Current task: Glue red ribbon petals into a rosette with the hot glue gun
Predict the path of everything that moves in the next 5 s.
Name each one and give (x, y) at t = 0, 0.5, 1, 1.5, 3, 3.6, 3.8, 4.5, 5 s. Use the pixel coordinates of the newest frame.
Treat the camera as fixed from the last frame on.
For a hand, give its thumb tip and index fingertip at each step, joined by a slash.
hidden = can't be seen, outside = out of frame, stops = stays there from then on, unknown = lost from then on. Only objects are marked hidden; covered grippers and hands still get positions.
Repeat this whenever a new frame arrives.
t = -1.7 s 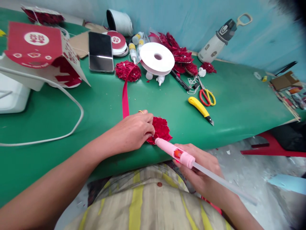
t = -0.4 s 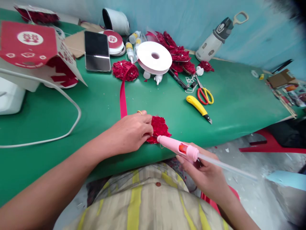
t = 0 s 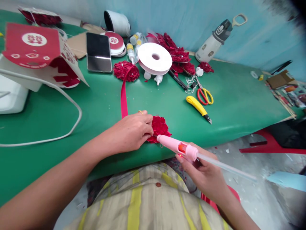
pink hot glue gun: (178, 148) (178, 147) (182, 146) (204, 141) (180, 82) (178, 85) (175, 88) (172, 93) (174, 95)
left hand: (152, 133)/(150, 140) (152, 133)/(151, 139) (151, 132)/(152, 138) (151, 133)/(149, 138) (136, 95)/(128, 102) (138, 93)/(131, 102) (130, 89)/(123, 103) (145, 102)/(137, 104) (149, 106)/(146, 115)
right hand: (180, 159)/(177, 152) (180, 157)/(176, 150) (184, 157)/(180, 149) (200, 153)/(200, 151) (178, 83)/(175, 91) (177, 86)/(173, 94) (173, 91)/(170, 97) (168, 100)/(172, 103) (196, 111)/(197, 104)

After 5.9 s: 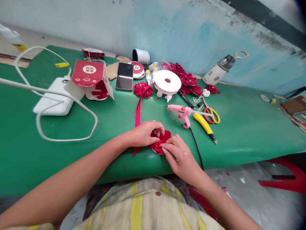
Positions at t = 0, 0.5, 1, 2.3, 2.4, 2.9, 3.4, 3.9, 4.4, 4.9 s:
yellow utility knife: (205, 127) (205, 127) (205, 127) (204, 120) (208, 125) (217, 152) (203, 150) (197, 150) (195, 153) (193, 152)
left hand: (157, 139)/(163, 137) (156, 134)/(163, 134) (149, 142)/(166, 139) (164, 134)/(161, 128) (163, 145)/(168, 125) (160, 157)/(174, 131) (161, 158)/(173, 132) (161, 157)/(174, 133) stops
right hand: (165, 150)/(158, 149) (176, 145)/(174, 144) (175, 150)/(175, 135) (200, 125)/(204, 120) (203, 128)/(206, 124) (214, 155)/(208, 150) (197, 153)/(193, 147) (191, 154)/(189, 148) (187, 157)/(185, 149) (185, 157)/(184, 150)

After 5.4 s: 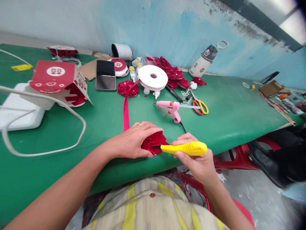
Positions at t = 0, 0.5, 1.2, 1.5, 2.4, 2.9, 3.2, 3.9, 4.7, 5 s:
yellow utility knife: (182, 149) (187, 150) (183, 150) (184, 151) (182, 151) (193, 152) (224, 152) (227, 130) (192, 124) (189, 123)
red ribbon rosette: (154, 142) (154, 142) (155, 142) (155, 142) (155, 142) (155, 142) (155, 140) (152, 135) stops
left hand: (153, 156)/(164, 132) (153, 153)/(165, 133) (154, 150)/(165, 131) (153, 150)/(165, 132) (154, 150)/(165, 132) (150, 149)/(165, 132) (151, 148)/(164, 130) (153, 144)/(160, 120) (143, 116)/(128, 126) (144, 117)/(140, 124)
right hand: (176, 154)/(174, 147) (181, 153)/(179, 146) (177, 154)/(175, 147) (178, 155)/(176, 147) (176, 155)/(174, 146) (185, 154)/(183, 146) (220, 151)/(218, 146) (232, 129)/(227, 125) (191, 127)/(189, 120) (194, 131)/(186, 119)

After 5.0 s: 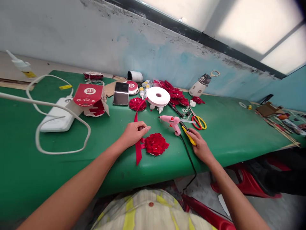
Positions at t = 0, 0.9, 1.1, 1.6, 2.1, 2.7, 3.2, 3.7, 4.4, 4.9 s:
left hand: (151, 128)/(146, 133) (152, 135)/(155, 134) (154, 141)/(157, 139) (156, 147)/(156, 145) (155, 147)/(156, 148) (157, 148)/(156, 153) (157, 150)/(155, 153) (157, 151)/(157, 153) (157, 149)/(158, 151) (155, 148)/(160, 152)
right hand: (194, 144)/(187, 132) (160, 148)/(157, 149) (160, 147)/(156, 148) (160, 145)/(159, 149) (161, 145)/(161, 148) (162, 145)/(162, 149) (163, 144)/(163, 147) (164, 141)/(162, 145) (162, 145)/(161, 145) (170, 144)/(169, 143)

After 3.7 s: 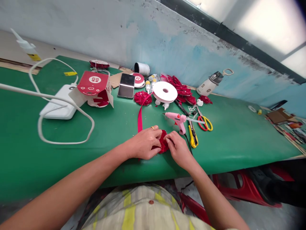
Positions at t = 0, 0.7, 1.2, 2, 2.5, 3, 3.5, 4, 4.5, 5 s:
scissors with red and yellow handles: (203, 121) (203, 121) (203, 121) (203, 121) (203, 121) (203, 121) (203, 121) (203, 121) (204, 121) (223, 168)
left hand: (160, 149)/(160, 151) (160, 146)/(161, 148) (158, 145)/(163, 149) (159, 143)/(164, 143) (161, 134)/(157, 133) (163, 135)/(163, 135) (164, 139)/(169, 140) (165, 140)/(171, 142) stops
right hand: (168, 139)/(166, 143) (165, 143)/(164, 143) (175, 142)/(174, 141) (168, 151)/(163, 146) (179, 147)/(176, 144) (200, 138)/(199, 135) (192, 138)/(196, 127) (199, 133)/(199, 131) (202, 124)/(204, 118) (219, 172)/(214, 160)

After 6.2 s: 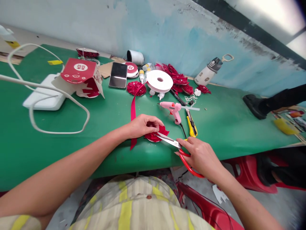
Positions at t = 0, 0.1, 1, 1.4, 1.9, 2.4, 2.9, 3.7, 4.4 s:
scissors with red and yellow handles: (181, 149) (180, 148) (180, 150) (192, 152) (214, 138) (203, 124) (205, 127) stops
left hand: (160, 130)/(162, 129) (160, 130)/(162, 129) (161, 130)/(163, 128) (149, 112)/(152, 112) (147, 110)/(149, 104) (148, 108)/(148, 104) (124, 96)/(127, 94) (91, 190)/(88, 199) (145, 204)/(133, 203)
right hand: (179, 151)/(177, 142) (179, 150)/(177, 141) (184, 153)/(178, 144) (191, 154)/(184, 144) (208, 140)/(210, 135) (202, 126)/(206, 121) (177, 143)/(167, 137) (110, 191)/(118, 200) (148, 207)/(145, 203)

